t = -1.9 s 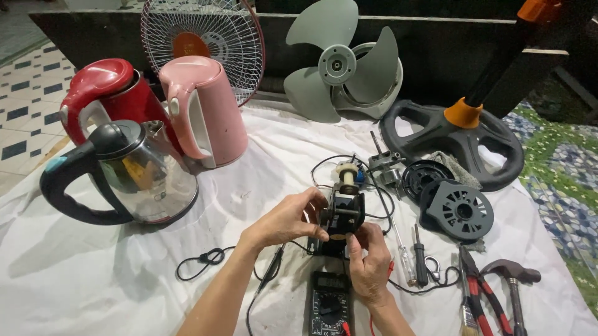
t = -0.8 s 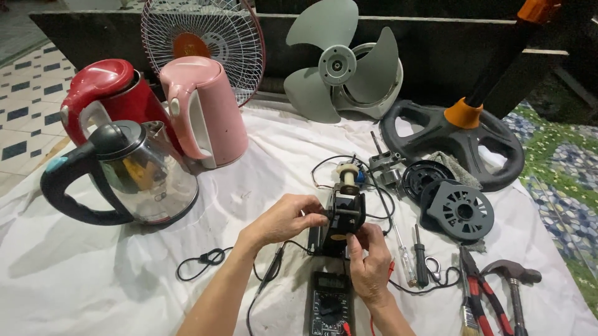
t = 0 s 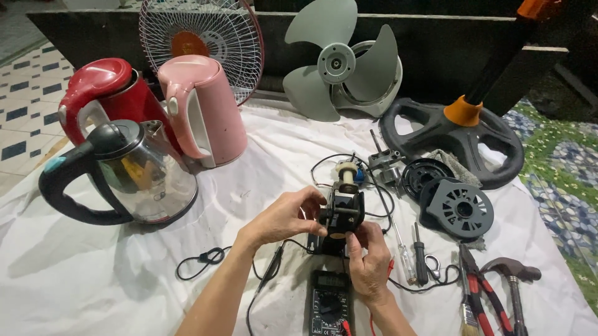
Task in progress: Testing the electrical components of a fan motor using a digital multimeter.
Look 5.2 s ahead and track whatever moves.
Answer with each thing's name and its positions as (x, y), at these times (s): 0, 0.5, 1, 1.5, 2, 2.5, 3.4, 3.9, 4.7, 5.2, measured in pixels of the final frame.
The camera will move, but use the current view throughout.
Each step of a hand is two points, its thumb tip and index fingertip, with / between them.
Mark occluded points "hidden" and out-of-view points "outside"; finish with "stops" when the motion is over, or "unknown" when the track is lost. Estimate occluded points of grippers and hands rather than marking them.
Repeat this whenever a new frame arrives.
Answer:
left hand: (326, 235)/(323, 210) (325, 215)/(310, 224) (323, 229)/(320, 212) (322, 233)/(323, 211) (326, 222)/(322, 220) (325, 221)/(323, 211) (324, 227)/(320, 203) (322, 214)/(318, 205) (324, 222)/(320, 204) (323, 218)/(316, 222)

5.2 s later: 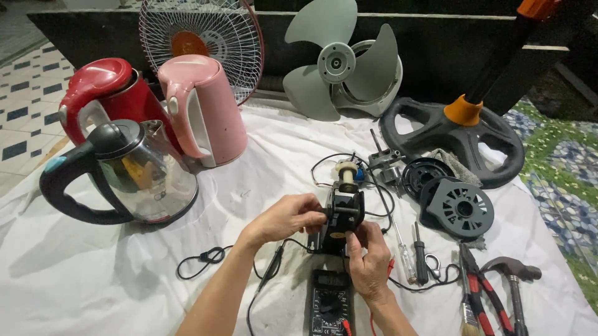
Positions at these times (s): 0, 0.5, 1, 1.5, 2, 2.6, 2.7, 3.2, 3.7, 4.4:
left hand: (324, 217)/(317, 221) (326, 223)/(317, 219) (323, 229)/(319, 221) (323, 216)/(318, 232) (322, 214)/(314, 230) (328, 220)/(315, 227) (325, 233)/(318, 220) stops

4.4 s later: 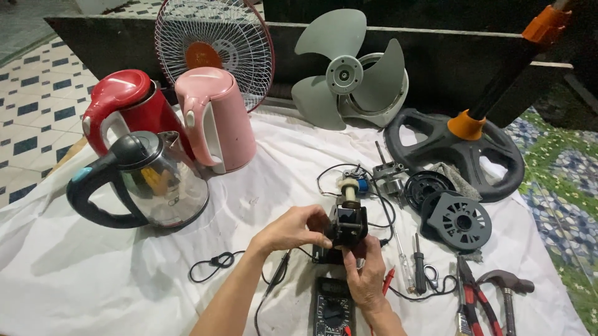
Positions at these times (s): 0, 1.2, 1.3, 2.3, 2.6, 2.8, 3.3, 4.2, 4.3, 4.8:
left hand: (329, 246)/(326, 231) (333, 243)/(333, 232) (333, 242)/(329, 233) (332, 241)/(328, 235) (334, 223)/(332, 220) (336, 223)/(332, 221) (333, 224)/(333, 222) (345, 251)/(332, 219) (343, 249)/(332, 222) (337, 250)/(333, 223)
right hand: (348, 249)/(355, 236) (349, 250)/(356, 239) (348, 250)/(355, 237) (347, 250)/(357, 239) (347, 253)/(362, 236) (348, 252)/(360, 236) (347, 252)/(360, 234) (368, 233)/(367, 222) stops

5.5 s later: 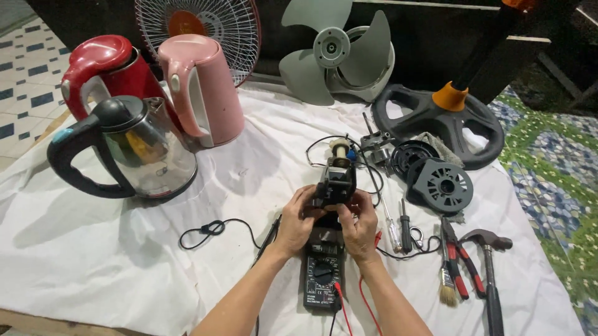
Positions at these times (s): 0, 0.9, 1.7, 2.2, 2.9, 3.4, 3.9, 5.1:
black multimeter probe: (272, 233) hidden (271, 231) (277, 210) (282, 197) (289, 203) stops
red multimeter probe: (377, 239) hidden (370, 258) (393, 222) (377, 197) (371, 204) (360, 228) (378, 207)
left hand: (324, 210)/(321, 188) (323, 209)/(320, 193) (261, 242)/(264, 235) (277, 226)/(280, 205) (276, 190)/(287, 195) (285, 194)/(294, 202) stops
right hand: (341, 201)/(346, 194) (339, 201)/(343, 192) (376, 265)/(367, 254) (393, 217)/(390, 213) (384, 194)/(384, 192) (381, 195)/(372, 200) (373, 197)/(360, 219) (389, 192)/(372, 207)

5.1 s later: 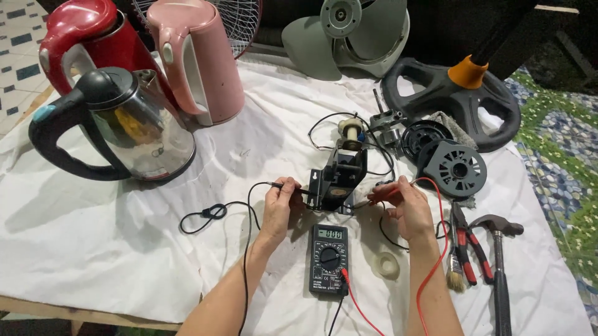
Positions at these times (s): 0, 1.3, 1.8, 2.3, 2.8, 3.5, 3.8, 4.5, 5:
black multimeter probe: (292, 189) (293, 183) (298, 176) (296, 179) (296, 180) (296, 180) (297, 181) stops
left hand: (292, 177)/(302, 189) (290, 176)/(299, 181) (293, 168)/(304, 173) (291, 170)/(304, 176) (289, 172)/(304, 177) (289, 171)/(303, 177) (290, 172)/(304, 179) (301, 175)/(308, 179) (306, 176)/(312, 179)
right hand: (401, 176)/(382, 191) (395, 181)/(382, 179) (389, 181)/(379, 178) (392, 181)/(379, 179) (394, 180)/(380, 178) (392, 181)/(381, 181) stops

